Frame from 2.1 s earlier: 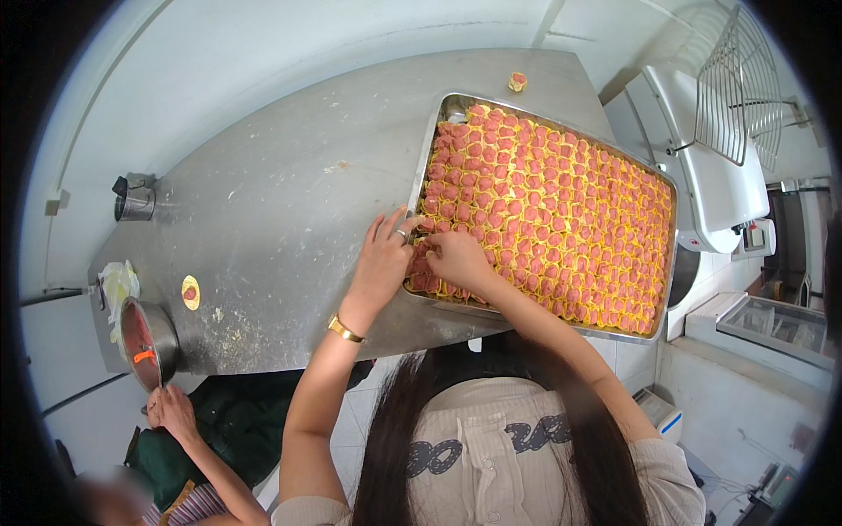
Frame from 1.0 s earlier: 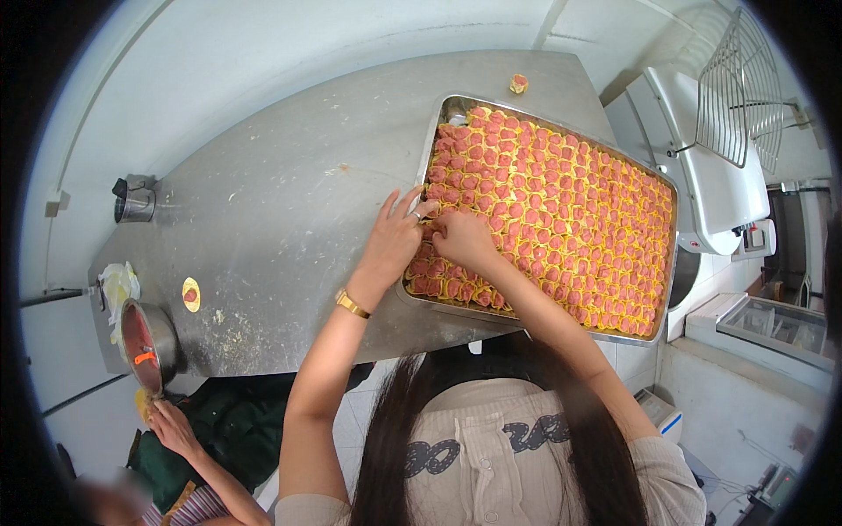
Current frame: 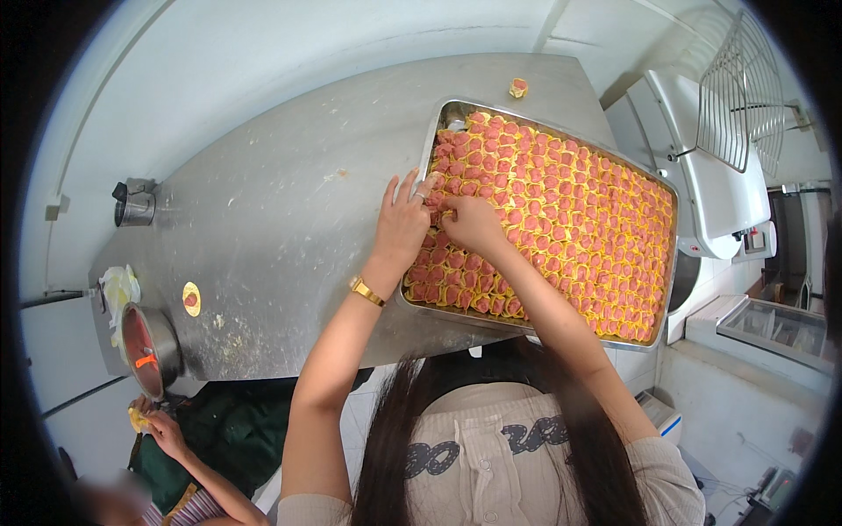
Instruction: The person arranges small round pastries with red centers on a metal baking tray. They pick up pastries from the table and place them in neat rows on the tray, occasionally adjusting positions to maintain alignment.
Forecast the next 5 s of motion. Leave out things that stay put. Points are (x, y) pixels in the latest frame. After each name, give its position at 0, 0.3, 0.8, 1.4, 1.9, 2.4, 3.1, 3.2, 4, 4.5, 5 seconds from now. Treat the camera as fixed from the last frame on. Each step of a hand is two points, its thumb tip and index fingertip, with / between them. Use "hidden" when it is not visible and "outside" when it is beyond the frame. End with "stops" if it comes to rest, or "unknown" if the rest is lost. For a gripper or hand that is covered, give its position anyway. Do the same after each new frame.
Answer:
left hand: (419, 215)/(417, 217) (417, 218)/(413, 223) (419, 223)/(414, 230) (414, 230)/(412, 234) (420, 215)/(417, 218) (416, 216)/(417, 217) (423, 191)/(420, 197) (421, 194)/(417, 201) (415, 208)/(414, 207) stops

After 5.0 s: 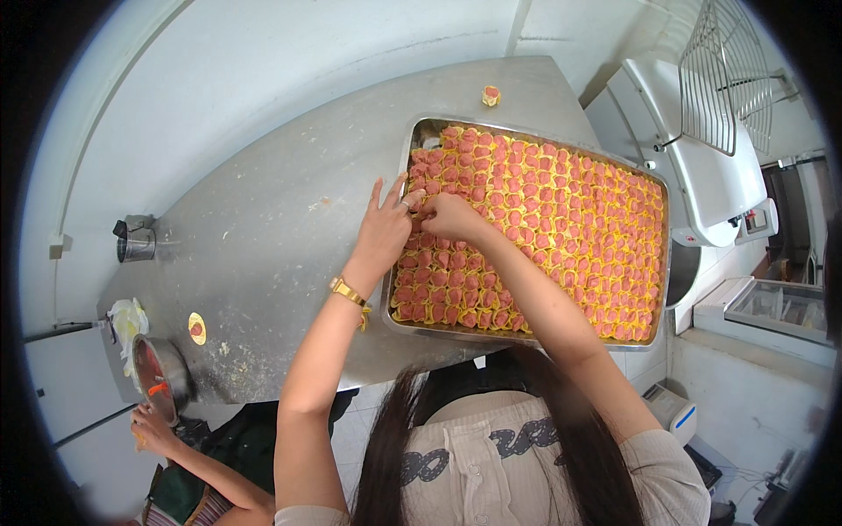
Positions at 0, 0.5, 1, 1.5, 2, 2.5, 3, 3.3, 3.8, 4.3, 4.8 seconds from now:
left hand: (397, 225)/(400, 225) (400, 228)/(406, 218) (399, 222)/(404, 219) (404, 211)/(402, 221) (404, 218)/(403, 215) (404, 225)/(403, 223) (403, 196)/(402, 200) (404, 190)/(403, 197) (405, 191)/(404, 196) (404, 190)/(404, 194) (398, 203)/(401, 194)
right hand: (426, 227)/(428, 223) (425, 227)/(428, 224) (425, 225)/(429, 220) (433, 205)/(433, 202) (431, 206)/(426, 197) (426, 213)/(425, 210) (431, 188)/(434, 184) (430, 190)/(434, 188) (428, 191)/(430, 188) (427, 191)/(431, 186) (430, 148)/(432, 147)

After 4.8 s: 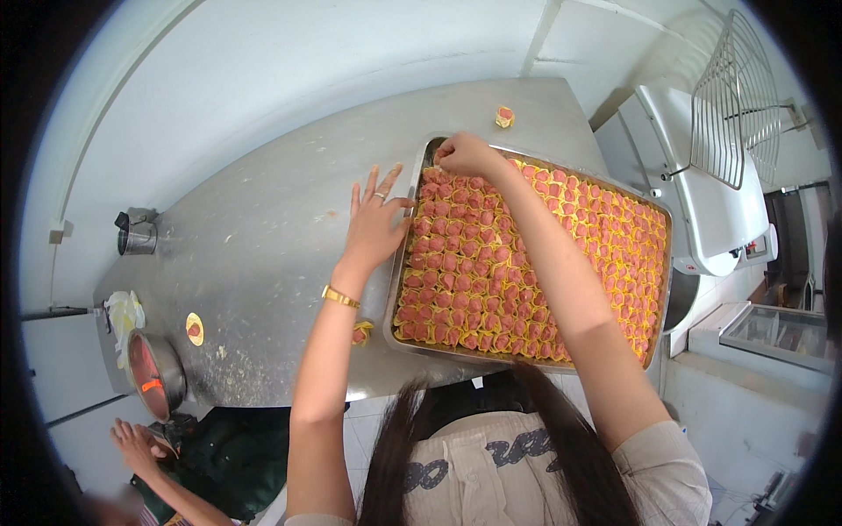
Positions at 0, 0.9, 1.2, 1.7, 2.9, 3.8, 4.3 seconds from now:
yellow-wrapped dumpling with red filling: hidden hidden hidden (428, 161) (550, 125) (552, 144) (554, 142)
left hand: (405, 221)/(409, 211) (369, 247)/(363, 238) (281, 291)/(277, 285) (298, 306)/(287, 300) (301, 266)/(288, 255) (321, 293)/(306, 291) (325, 291)/(309, 291)
right hand: (440, 166)/(443, 165) (437, 179)/(434, 174) (443, 178)/(427, 168) (442, 179)/(428, 162) (550, 133)/(544, 117) (557, 147)/(546, 134) (464, 160)/(458, 149)

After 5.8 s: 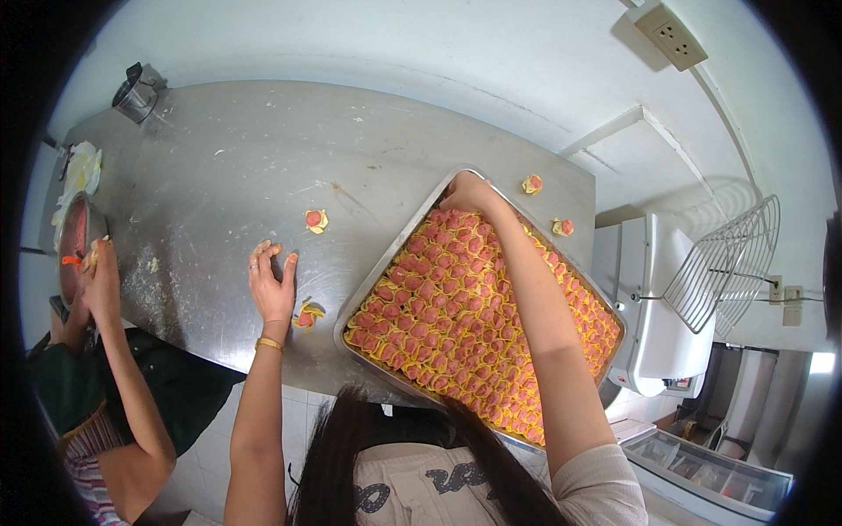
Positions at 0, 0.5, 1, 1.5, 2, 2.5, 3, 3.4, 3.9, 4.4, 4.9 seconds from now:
yellow-wrapped dumpling with red filling: hidden hidden hidden hidden (457, 183) (451, 179) (435, 157) (426, 159) (408, 180) stops
yellow-wrapped dumpling with red filling: hidden hidden hidden hidden hidden hidden (461, 199) (461, 199) (449, 204) (559, 175) (567, 210)
right hand: (443, 212)/(449, 199) (444, 211)/(449, 198) (447, 198)/(457, 192) (444, 203)/(452, 197) (449, 194)/(453, 185) (460, 171)/(455, 165) (441, 157)/(441, 150) (418, 170)/(421, 150) (444, 211)/(453, 194) (547, 181)/(554, 170) (569, 193)/(578, 183)

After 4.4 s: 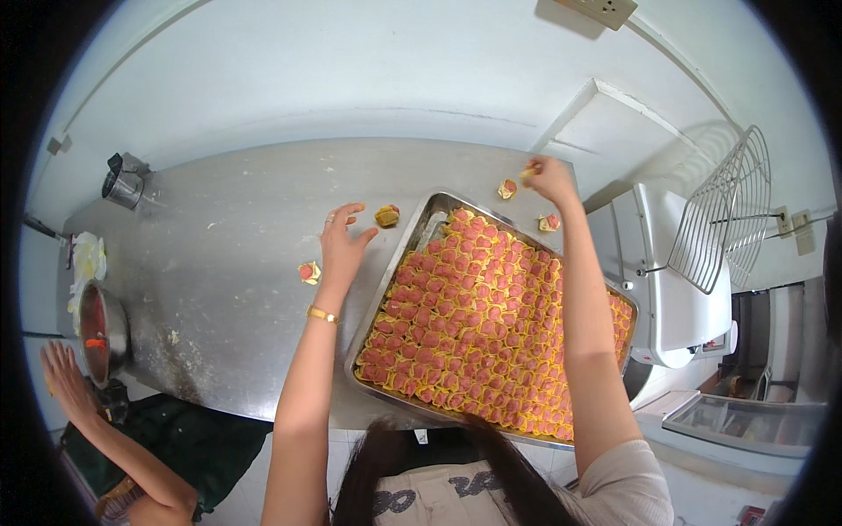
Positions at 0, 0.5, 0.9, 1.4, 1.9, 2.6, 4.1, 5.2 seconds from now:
yellow-wrapped dumpling with red filling: (530, 172) (548, 205) stops
yellow-wrapped dumpling with red filling: hidden hidden hidden (411, 246) (399, 275) (355, 336) (532, 216) (533, 220)
left hand: (374, 233)/(361, 208) (409, 243)/(415, 240) (403, 241)/(406, 242) (404, 241)/(405, 241) (379, 268)/(394, 260) (340, 321)/(351, 311) (392, 250)/(401, 241) (405, 251)/(405, 247)
right hand: (523, 181)/(527, 168) (548, 187)/(555, 175) (543, 207)/(547, 192) (505, 249)/(508, 227) (409, 289)/(397, 258) (359, 339)/(348, 318) (505, 232)/(502, 213) (453, 263)/(449, 232)

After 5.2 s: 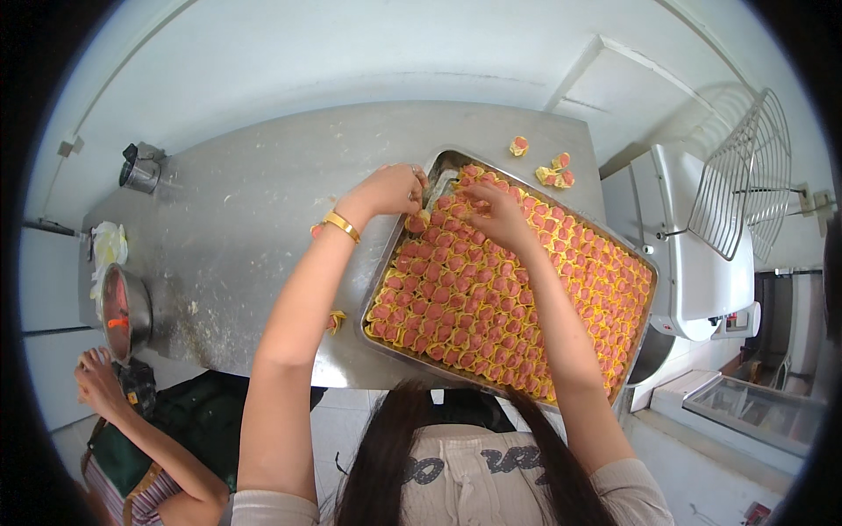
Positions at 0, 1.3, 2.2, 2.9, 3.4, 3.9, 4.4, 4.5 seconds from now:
yellow-wrapped dumpling with red filling: (417, 220) (481, 141) stops
yellow-wrapped dumpling with red filling: hidden hidden (445, 175) (512, 154) (500, 156) stops
left hand: (415, 208)/(416, 205) (403, 243)/(403, 244) (413, 194)/(411, 184) (398, 260)/(414, 245) (390, 262)/(392, 261) (369, 293)/(373, 282) (368, 311)/(374, 301) (368, 311)/(371, 299)
right hand: (463, 219)/(459, 189) (474, 137)/(482, 117) (439, 181)/(439, 159) (513, 149)/(517, 137) (459, 215)/(451, 197) (410, 259)/(402, 245) (413, 265)/(410, 246) (415, 265)/(412, 249)

